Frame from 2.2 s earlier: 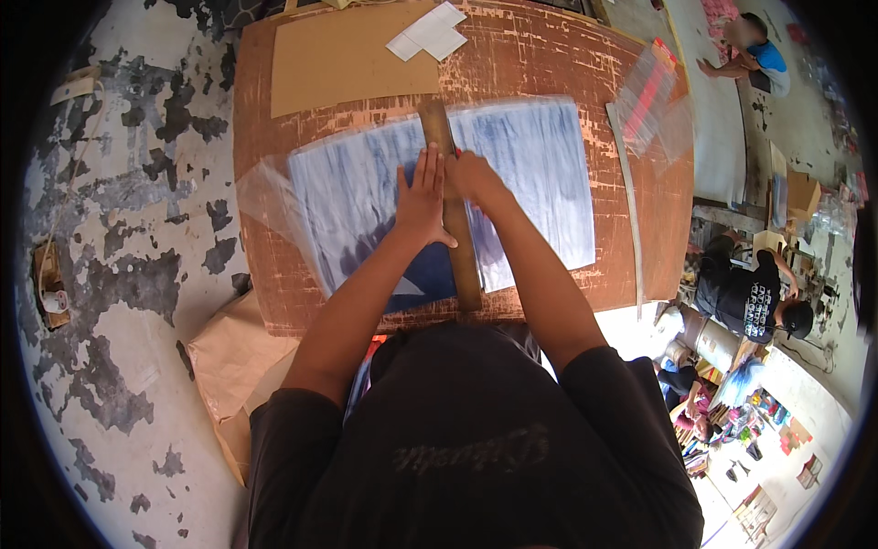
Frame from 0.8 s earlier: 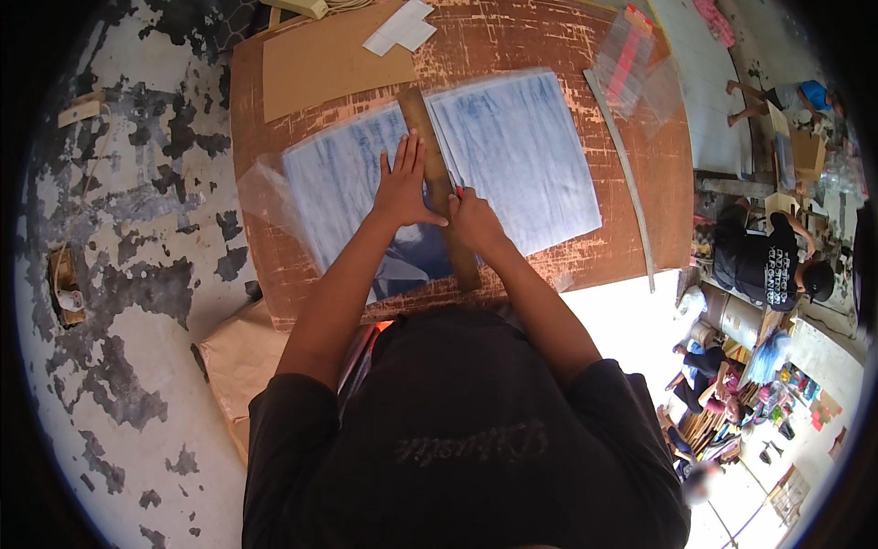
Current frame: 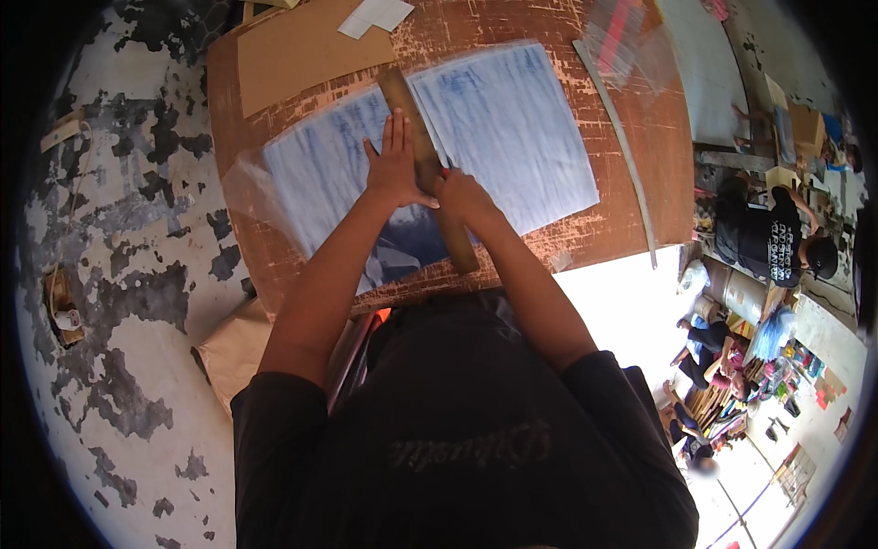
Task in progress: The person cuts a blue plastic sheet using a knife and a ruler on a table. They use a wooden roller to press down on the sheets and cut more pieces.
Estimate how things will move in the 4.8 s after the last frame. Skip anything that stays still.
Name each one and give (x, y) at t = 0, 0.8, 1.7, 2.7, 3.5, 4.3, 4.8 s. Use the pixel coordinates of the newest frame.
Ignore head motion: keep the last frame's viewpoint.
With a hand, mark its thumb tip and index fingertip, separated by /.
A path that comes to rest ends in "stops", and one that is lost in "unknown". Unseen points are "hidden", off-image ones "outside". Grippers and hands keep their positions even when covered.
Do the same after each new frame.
red utility knife: (446, 174) (482, 269) (583, 162) (578, 141) (624, 144) (653, 134) (683, 70)
brown wooden straightedge: (428, 170) (432, 175) (416, 166) (414, 160) (409, 162) (411, 174) (411, 174)
stack of blue plastic sheets: (508, 140) (508, 140) (501, 139) (499, 135) (549, 139) (575, 137) (620, 52)
left hand: (431, 208)/(403, 119) (433, 206)/(406, 117) (456, 216)/(427, 168) (461, 211)/(431, 174) (441, 204)/(425, 175) (515, 186)/(520, 191) (587, 81)/(568, 79)
right hand: (437, 194)/(441, 186) (470, 272)/(486, 273) (568, 165)/(583, 158) (558, 157)/(569, 152) (607, 157)/(614, 157) (638, 152)/(644, 149) (669, 75)/(668, 76)

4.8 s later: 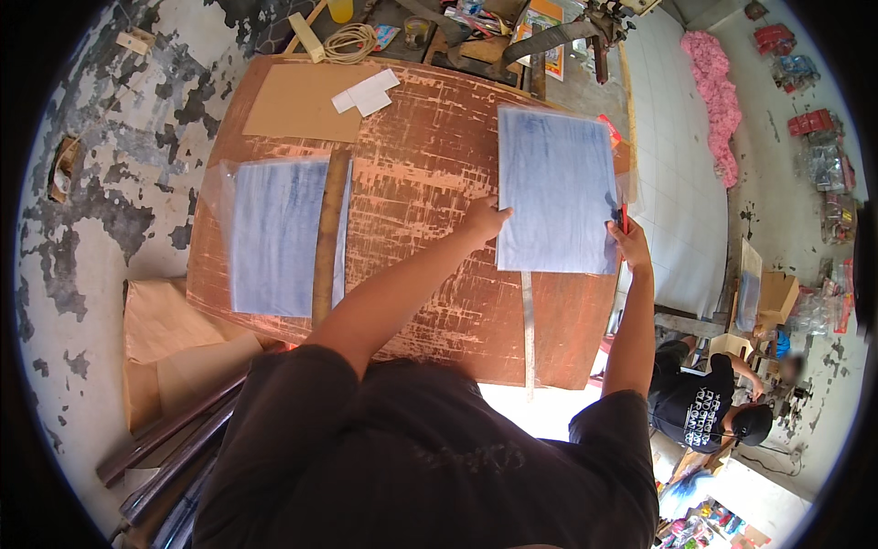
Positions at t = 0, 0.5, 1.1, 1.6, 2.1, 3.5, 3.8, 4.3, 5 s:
red utility knife: (624, 218) (619, 223) (534, 385) (530, 391) (463, 435) (485, 387) (501, 386) (545, 339) (559, 222)
brown wooden straightedge: (328, 240) (328, 240) (327, 237) (317, 232) (273, 232) (305, 233) stops
long metal ruler: (527, 281) (527, 281) (525, 279) (522, 284) (447, 316) (399, 274) (413, 278) (423, 251) (440, 202)
stack of blue plastic sheets: (285, 237) (285, 237) (287, 237) (288, 238) (295, 239) (336, 240) stops
clear plastic strip: (219, 199) (219, 199) (219, 199) (219, 199) (219, 199) (262, 204) (264, 205) (226, 223) (239, 228)
left hand: (511, 211)/(499, 205) (508, 225)/(503, 210) (329, 281)/(301, 262) (314, 275)/(299, 253) (278, 266)/(261, 243) (265, 226)/(266, 223) (258, 226)/(261, 224) (197, 232)/(191, 223) (357, 226)/(351, 197)
right hand: (605, 221)/(608, 222) (614, 228)/(620, 228) (524, 383)/(542, 382) (516, 389)/(530, 391) (447, 434)/(452, 432) (475, 388)/(485, 383) (491, 387)/(501, 382) (531, 337)/(547, 340) (546, 225)/(561, 208)

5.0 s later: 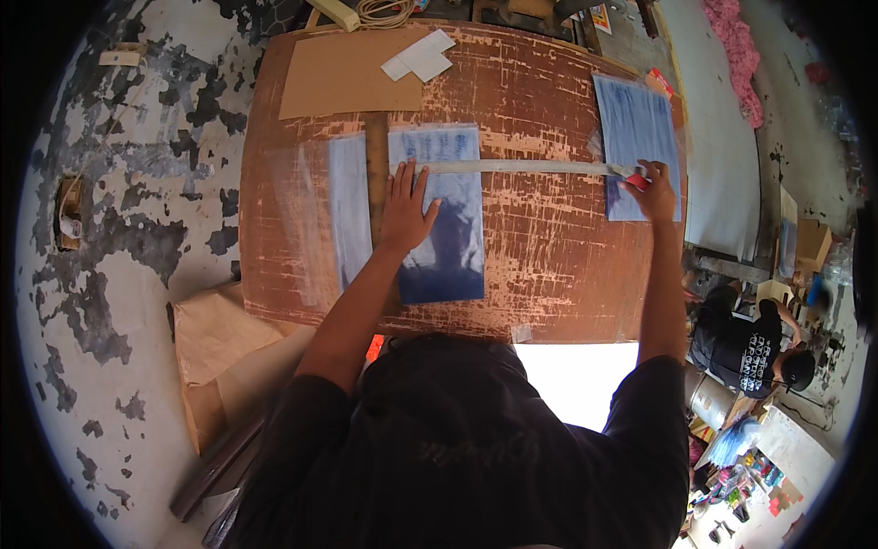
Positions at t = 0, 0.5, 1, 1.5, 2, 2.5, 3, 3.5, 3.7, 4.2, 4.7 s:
red utility knife: (635, 180) (524, 181) (516, 184) (509, 189) stops
brown wooden straightedge: (379, 206) (367, 205) (364, 212) (352, 209) (348, 208) (347, 210) (347, 211) (345, 210) (344, 216) (315, 220) (315, 220)
long metal ruler: (528, 166) (519, 168) (513, 165) (503, 162) (493, 162) (489, 159) stops
left hand: (437, 198)/(425, 167) (422, 201)/(409, 169) (418, 199)/(402, 167) (404, 199)/(388, 167) (401, 196)/(377, 166) (398, 194)/(375, 164) (398, 194)/(375, 164) (396, 194)/(371, 163) (371, 191)/(349, 164) (377, 190)/(365, 166) (401, 194)/(386, 166)
right hand: (623, 183)/(636, 166) (522, 183)/(531, 164) (516, 189)/(521, 164) (511, 190)/(510, 166) (504, 194)/(502, 168) stops

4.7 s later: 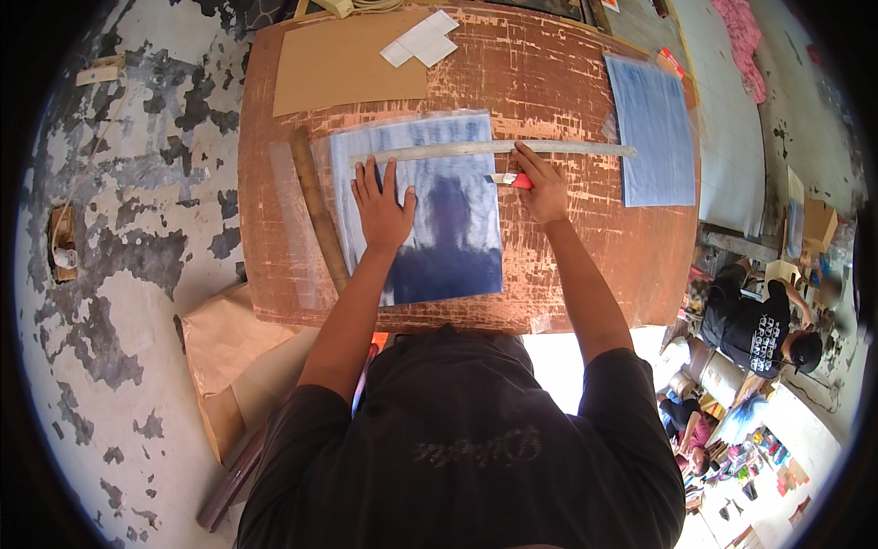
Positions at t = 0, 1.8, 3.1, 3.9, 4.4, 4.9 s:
red utility knife: (517, 180) (520, 178) (356, 133) (351, 136) (352, 130) (522, 123)
long metal ruler: (497, 147) (495, 145) (471, 148) (471, 148) (474, 148) (495, 146)
left hand: (410, 187)/(392, 159) (415, 188)/(392, 156) (434, 190)/(404, 158) (433, 191)/(404, 158) (431, 192)/(404, 157) (439, 189)/(411, 153)
right hand: (520, 181)/(515, 152) (521, 180)/(517, 155) (357, 145)/(365, 125) (353, 147)/(359, 126) (357, 143)/(365, 123) (515, 141)/(513, 112)

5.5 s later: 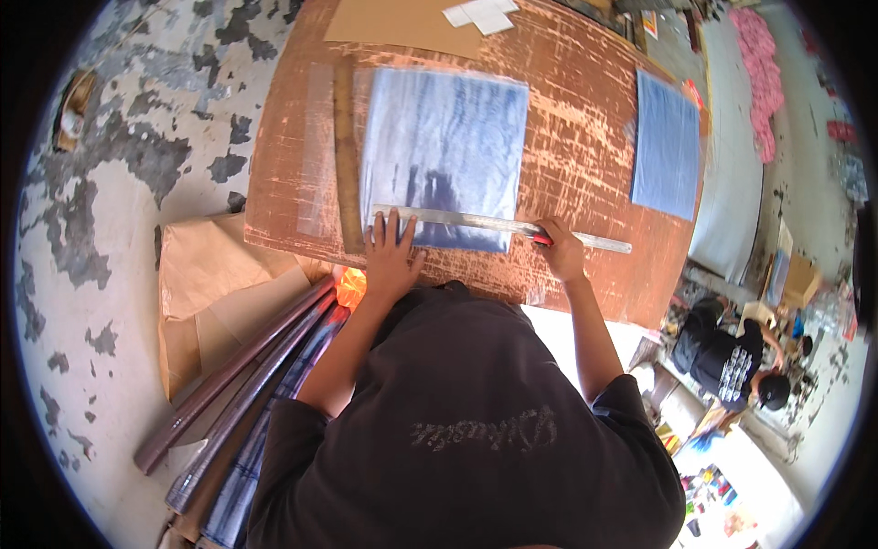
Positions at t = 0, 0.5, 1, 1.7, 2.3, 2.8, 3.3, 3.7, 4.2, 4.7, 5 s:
red utility knife: (540, 239) (538, 255) (540, 255) (540, 255) (541, 251) (541, 250) (544, 256) (481, 242) (395, 205) (384, 203) (386, 202)
long metal ruler: (505, 225) (508, 243) (511, 242) (513, 240) (513, 240) (513, 240) (513, 240) (509, 240) (498, 239) stops
left hand: (421, 254)/(413, 217) (414, 273)/(412, 235) (417, 272)/(416, 235) (417, 271)/(416, 234) (416, 273)/(415, 233) (415, 271)/(414, 233) (417, 273)/(415, 232) (426, 278)/(420, 232) (432, 269)/(427, 232) stops
right hand: (537, 242)/(539, 224) (537, 258)/(537, 238) (541, 260)/(540, 238) (539, 255)/(538, 238) (538, 254)/(539, 236) (538, 253)/(538, 236) (544, 256)/(544, 236) (472, 228)/(480, 228) (392, 211)/(407, 198) (387, 213)/(398, 195) (387, 211)/(399, 192)

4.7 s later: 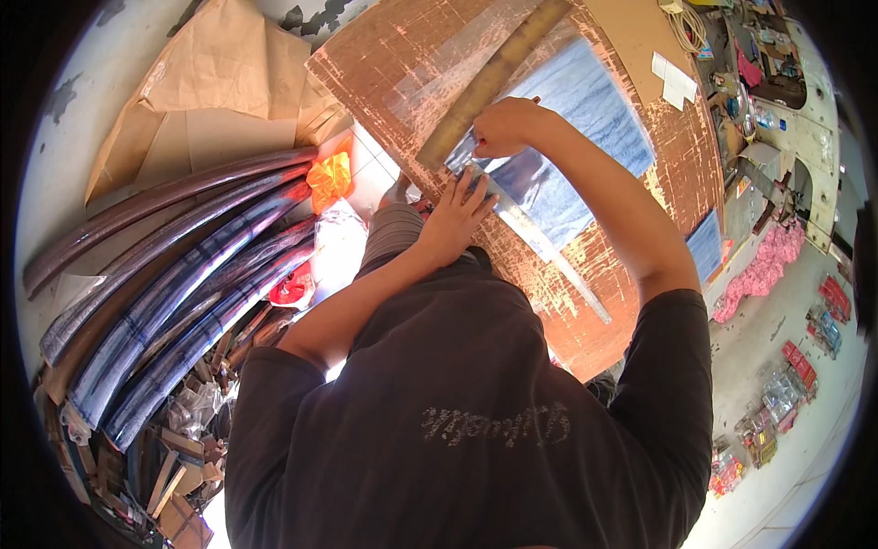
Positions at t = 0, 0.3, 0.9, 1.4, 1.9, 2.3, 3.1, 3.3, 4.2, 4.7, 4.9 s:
red utility knife: (483, 141) (483, 142) (482, 145) (487, 142) (594, 187) (560, 275) (560, 277) (563, 279) (612, 257) (532, 96) (526, 86)
brown wooden straightedge: (487, 84) (487, 84) (487, 84) (487, 84) (487, 84) (487, 84) (487, 84) (487, 84) (490, 72) (438, 72) (404, 79)
long metal ruler: (540, 243) (540, 243) (543, 240) (542, 242) (560, 259) (590, 276) (588, 276) (581, 271) (690, 209) stops
clear plastic strip: (446, 65) (446, 65) (446, 65) (446, 65) (446, 65) (446, 65) (446, 65) (446, 65) (446, 65) (446, 65) (492, 54)
left hand: (473, 222)/(494, 195) (471, 228)/(496, 193) (472, 236)/(495, 195) (472, 241)/(495, 196) (468, 232)/(493, 193) (446, 226)/(483, 186) (445, 227)/(484, 188) (450, 230)/(488, 194) (439, 158)/(422, 111) (387, 163)/(372, 146) (370, 179)/(354, 163)
right hand: (481, 154)/(499, 145) (481, 151)/(501, 143) (479, 159)/(497, 145) (484, 156)/(503, 145) (575, 197)/(589, 183) (550, 274)/(565, 261) (551, 275)/(565, 261) (554, 277)/(569, 263) (608, 248)/(621, 246) (536, 113)/(524, 77) (531, 107)/(521, 74)

